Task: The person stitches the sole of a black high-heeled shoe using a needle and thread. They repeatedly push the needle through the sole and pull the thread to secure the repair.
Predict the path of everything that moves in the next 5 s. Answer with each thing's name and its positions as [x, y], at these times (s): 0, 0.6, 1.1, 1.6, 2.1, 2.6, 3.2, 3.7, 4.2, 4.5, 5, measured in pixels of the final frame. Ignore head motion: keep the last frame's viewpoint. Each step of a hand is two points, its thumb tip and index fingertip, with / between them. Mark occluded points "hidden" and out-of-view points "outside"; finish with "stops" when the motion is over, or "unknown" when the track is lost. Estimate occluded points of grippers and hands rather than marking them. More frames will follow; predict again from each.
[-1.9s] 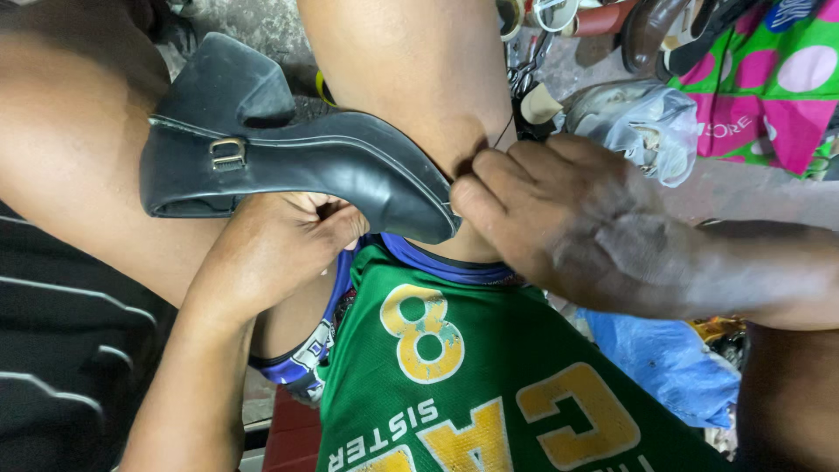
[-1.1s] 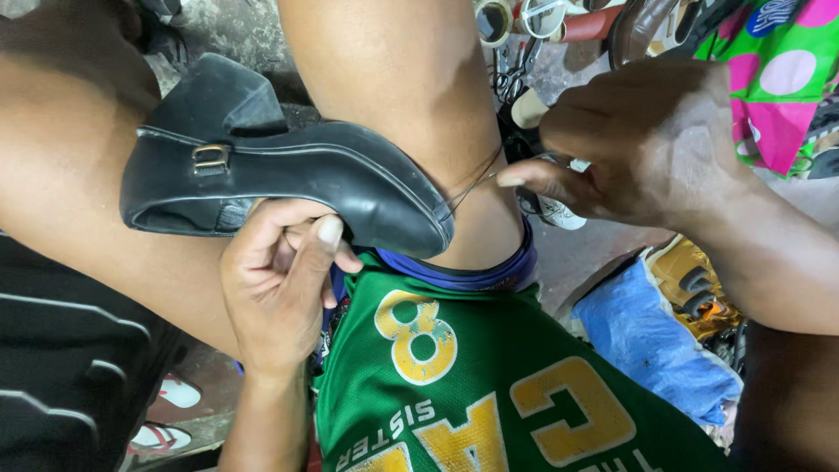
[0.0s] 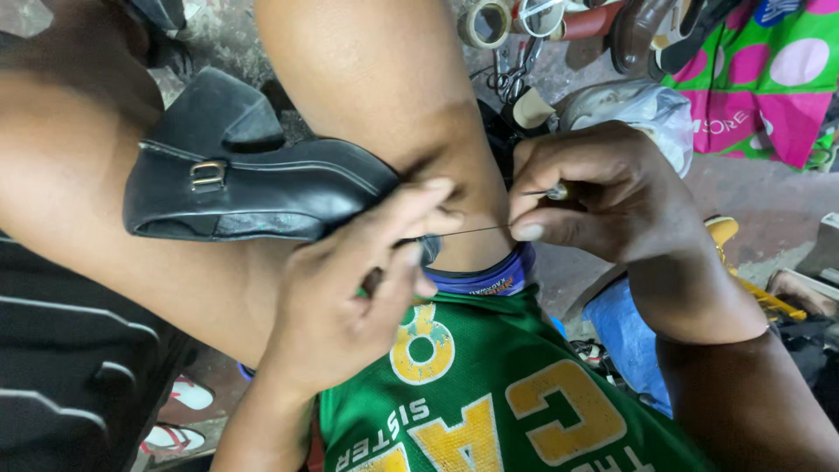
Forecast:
black high-heeled shoe with buckle: [262, 170] [288, 155] [288, 159] [303, 169] [302, 171] [298, 174] [292, 163] [290, 174] [295, 178] [303, 174] [312, 167]
stitching awl with brass handle: [556, 193] hidden hidden [501, 216] [497, 214] [488, 223] [483, 214] [506, 241] [467, 239] [466, 237] [463, 233]
black sewing thread: [465, 231] [463, 195] [467, 245] [505, 213] [499, 209] [239, 259] [155, 264] [164, 267] [499, 178] [485, 236] [504, 168]
left hand: [417, 254]/[427, 180] [475, 265]/[423, 137] [447, 265]/[420, 176] [335, 250]/[330, 234] [338, 245]/[342, 235] [145, 256]/[121, 332] [341, 230]/[318, 220] [348, 234]/[310, 239] [231, 240]/[265, 248] [355, 236]/[337, 214] [372, 240]/[344, 242]
right hand: [509, 236]/[517, 215] [747, 4]/[750, 9] [506, 228]/[486, 199] [437, 261]/[450, 193] [436, 252]/[449, 186] [430, 255]/[437, 194] [426, 252]/[432, 188] [483, 307]/[475, 172] [449, 288]/[472, 221] [521, 230]/[522, 248] [417, 221]/[449, 233]

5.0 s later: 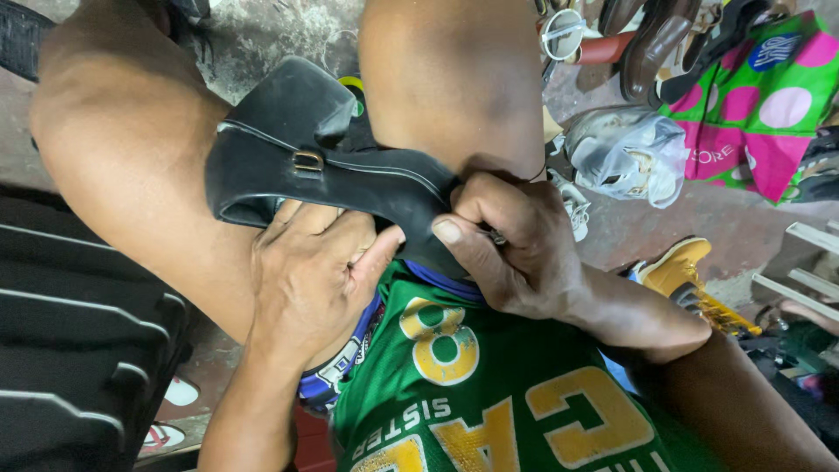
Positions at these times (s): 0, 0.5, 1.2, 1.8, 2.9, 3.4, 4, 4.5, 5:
black high-heeled shoe with buckle: [343, 167] [335, 167] [326, 169] [315, 164] [313, 180] [320, 182] [332, 179] [300, 176] [295, 177]
stitching awl with brass handle: [492, 236] [585, 116] [478, 231] [471, 222] [499, 220] [519, 205] [532, 207] [473, 222] [453, 232]
black sewing thread: [535, 174] [524, 170] [508, 164] [508, 164] [147, 315] hidden hidden [505, 151] [500, 157]
left hand: [395, 240]/[369, 241] [442, 257]/[425, 224] [436, 252]/[420, 222] [437, 246]/[413, 217] [188, 279]/[160, 273] [370, 270]/[356, 250] [346, 307]/[338, 311] [361, 243]/[339, 262] [370, 236]/[374, 230]
right hand: [448, 223]/[476, 236] [564, 159]/[535, 164] [516, 234]/[481, 218] [533, 249]/[482, 210] [475, 225]/[492, 215] [487, 224]/[490, 206] [500, 230]/[493, 210] [479, 229]/[482, 222] [499, 234]/[479, 229]

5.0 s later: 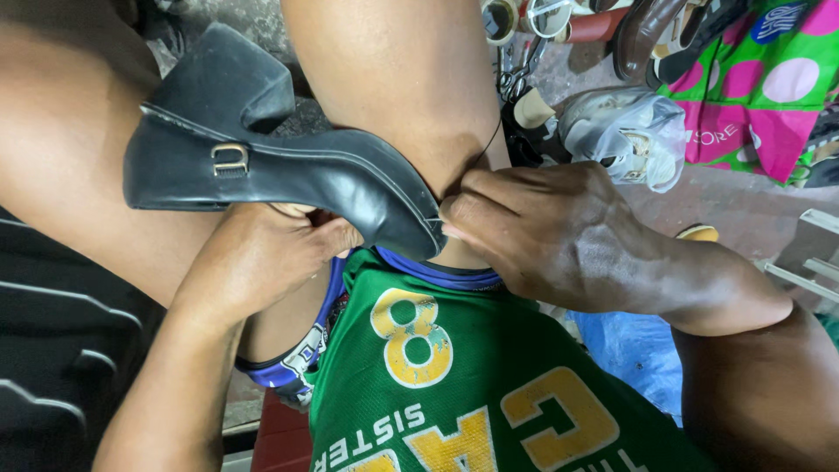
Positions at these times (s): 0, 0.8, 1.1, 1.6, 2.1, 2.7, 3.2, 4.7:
black high-heeled shoe with buckle: [275, 160] [291, 150] [282, 153] [291, 152] [291, 153] [301, 160] [220, 177] [321, 177]
stitching awl with brass handle: [442, 220] [477, 198] [503, 188] [559, 216] [547, 213] [560, 208] hidden hidden
black sewing thread: [492, 140] [493, 153] [478, 177] [476, 212] [486, 202] [484, 239] hidden hidden
left hand: [356, 224]/[361, 218] [362, 219]/[344, 228] [358, 221]/[356, 225] [456, 279]/[429, 248] [460, 246]/[455, 231] [412, 279]/[425, 193] [462, 295]/[392, 176] [371, 261]/[376, 242]
right hand: [491, 223]/[468, 218] [459, 221]/[532, 189] [466, 221]/[532, 176] [507, 240]/[583, 211] [494, 256]/[543, 213] [518, 236]/[534, 224] [368, 269]/[359, 234] [438, 274]/[451, 183]

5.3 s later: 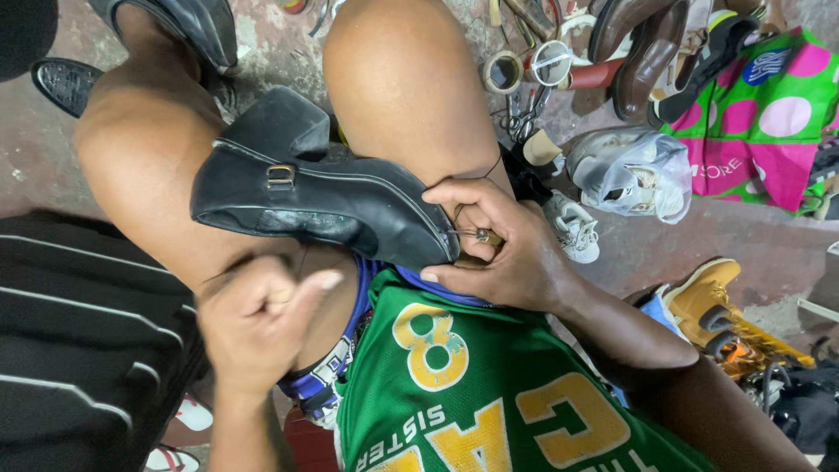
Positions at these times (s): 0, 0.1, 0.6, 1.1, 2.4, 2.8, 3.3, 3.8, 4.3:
black high-heeled shoe with buckle: [321, 190] [322, 190] [319, 193] [311, 197] [318, 189] [308, 195] [306, 195] stops
stitching awl with brass handle: [484, 236] [485, 237] [479, 239] [470, 259] [451, 235] [447, 181] [445, 244] [439, 243] [431, 244]
black sewing thread: [249, 262] [277, 259] [177, 279] [192, 273] [199, 260] [199, 261] [457, 195] stops
left hand: [327, 274]/[268, 314] [239, 262]/[202, 323] [345, 266]/[328, 247] [358, 248]/[339, 236] [375, 262]/[365, 246] [374, 270]/[369, 235] [400, 264]/[383, 238] [408, 265]/[382, 229] [413, 262]/[387, 220]
right hand: [434, 276]/[434, 198] [433, 277]/[433, 198] [430, 280]/[432, 201] [461, 314]/[457, 194] [413, 230]/[436, 242] [435, 211]/[441, 219] [474, 258]/[445, 236] [489, 268]/[454, 239] [481, 262]/[443, 235]

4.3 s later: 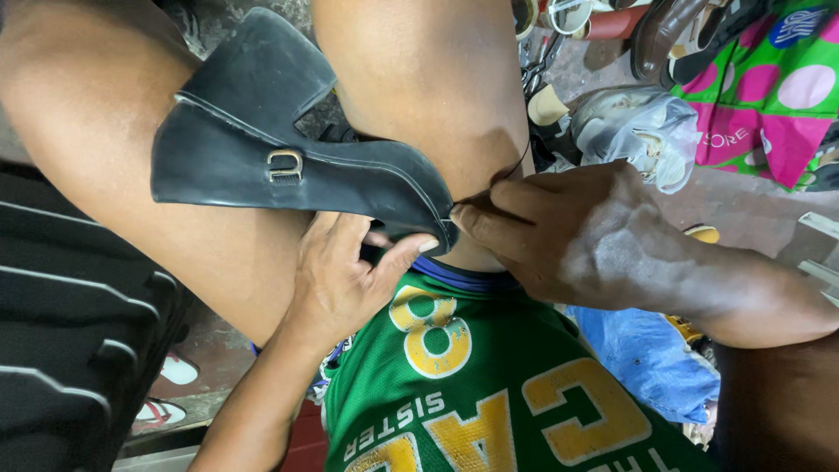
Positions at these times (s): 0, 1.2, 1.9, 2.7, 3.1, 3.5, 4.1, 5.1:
black high-heeled shoe with buckle: [302, 153] [307, 152] [313, 158] [347, 153] [330, 147] [298, 174] [286, 158] [280, 152]
stitching awl with brass handle: [452, 219] [493, 199] [500, 200] [471, 182] [468, 194] [463, 212] [519, 167] [500, 200]
black sewing thread: [514, 164] hidden hidden hidden hidden hidden [460, 197] [473, 208]
left hand: [428, 238]/[401, 188] [347, 256]/[337, 229] [345, 228]/[353, 225] [393, 216]/[375, 238] [382, 206]/[376, 215] [374, 241]/[368, 247] [355, 220]/[347, 227] [442, 248]/[441, 241]
right hand: [508, 241]/[468, 210] [463, 214]/[481, 202] [468, 218]/[485, 201] [458, 242]/[461, 228] unknown

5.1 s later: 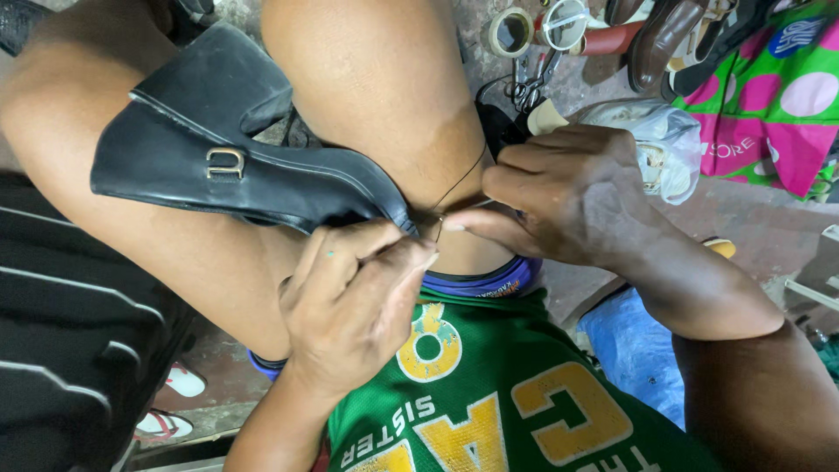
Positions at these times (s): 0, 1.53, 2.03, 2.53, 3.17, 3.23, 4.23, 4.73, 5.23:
black high-heeled shoe with buckle: [260, 160] [259, 159] [252, 161] [280, 154] [282, 157] [283, 155] [296, 155] [291, 175] [288, 171]
stitching awl with brass handle: [482, 203] hidden hidden [457, 236] [456, 231] [459, 226] [477, 212] [486, 253] [441, 211]
black sewing thread: [446, 210] [429, 225] [446, 262] [431, 222] [224, 251] [212, 253] [385, 223] [455, 211] [456, 219]
left hand: [423, 250]/[419, 243] [471, 305]/[391, 175] [420, 278]/[370, 211] [340, 249]/[327, 232] [96, 259]/[69, 304] [116, 268]/[76, 299] [343, 248]/[343, 224] [352, 235]/[337, 222] [318, 243]/[319, 241]

